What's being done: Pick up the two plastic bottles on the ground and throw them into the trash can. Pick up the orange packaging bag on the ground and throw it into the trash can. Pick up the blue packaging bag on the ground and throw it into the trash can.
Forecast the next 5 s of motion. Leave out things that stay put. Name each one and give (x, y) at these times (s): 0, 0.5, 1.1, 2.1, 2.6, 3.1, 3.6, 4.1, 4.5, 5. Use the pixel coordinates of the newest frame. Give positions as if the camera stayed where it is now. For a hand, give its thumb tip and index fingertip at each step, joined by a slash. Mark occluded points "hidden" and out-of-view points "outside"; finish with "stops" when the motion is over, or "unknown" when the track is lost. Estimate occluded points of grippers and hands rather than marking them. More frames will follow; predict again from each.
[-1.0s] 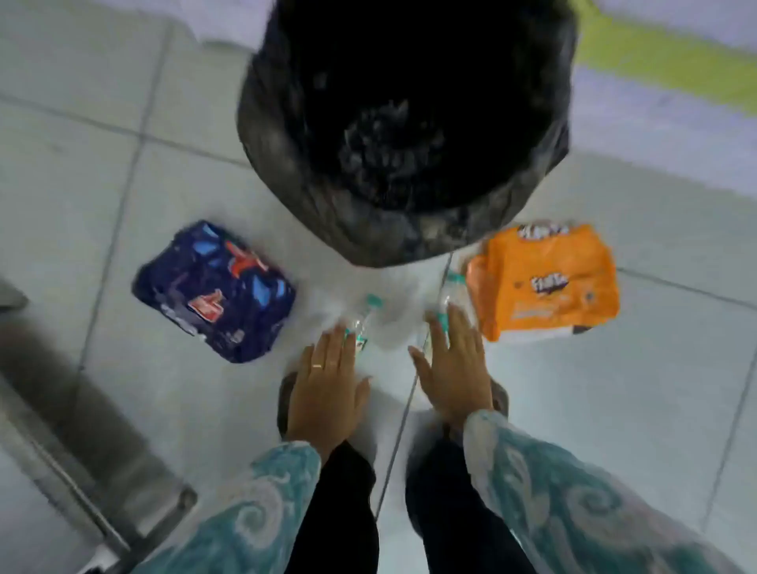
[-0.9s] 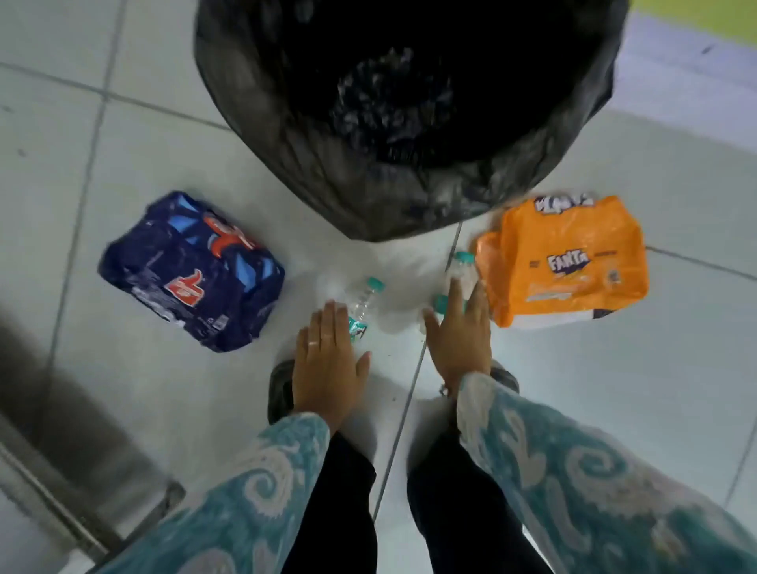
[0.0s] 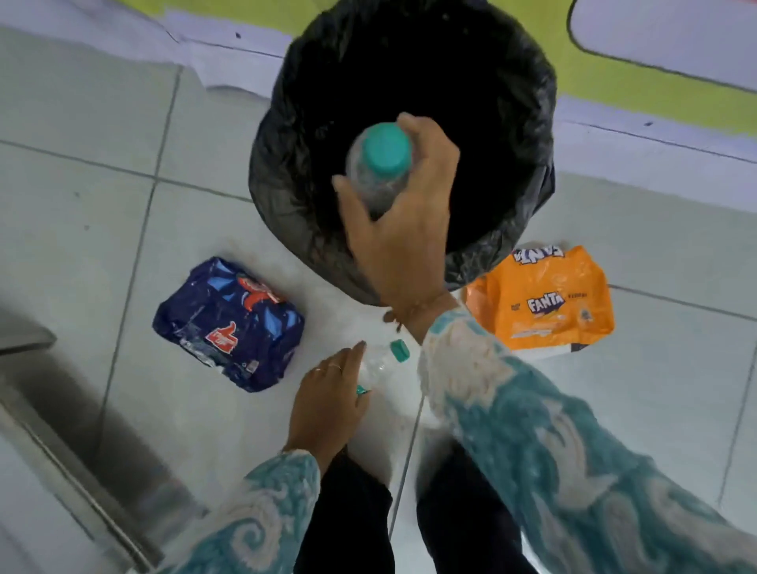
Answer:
clear plastic bottle with teal cap: (381, 169) (446, 177) stops
clear plastic bottle with teal cap: (374, 369) (333, 248) (371, 197) (371, 197) (371, 197) hidden hidden hidden hidden hidden
orange Fanta packaging bag: (542, 301) (542, 301) (542, 301) (546, 300) (522, 326) (420, 76) (371, 171) stops
blue Thums Up packaging bag: (229, 324) (229, 324) (229, 324) (229, 324) (229, 324) (229, 324) (229, 324) (229, 324) (244, 327) (254, 339)
left hand: (364, 397)/(356, 349) (391, 244)/(316, 201) (466, 407)/(454, 360) (431, 363)/(407, 339) (489, 388)/(459, 379) (315, 288)/(286, 275) (289, 348)/(270, 322) (288, 379)/(258, 336) (276, 368)/(261, 343) (293, 364)/(282, 334)
right hand: (348, 173)/(401, 122) (504, 251)/(543, 241) (478, 336)/(516, 322) (506, 314)/(532, 295) (587, 334)/(572, 333) (546, 68)/(532, 52) (339, 268)/(374, 232) (331, 368)/(364, 337) (316, 366)/(353, 331) (348, 354)/(376, 333)

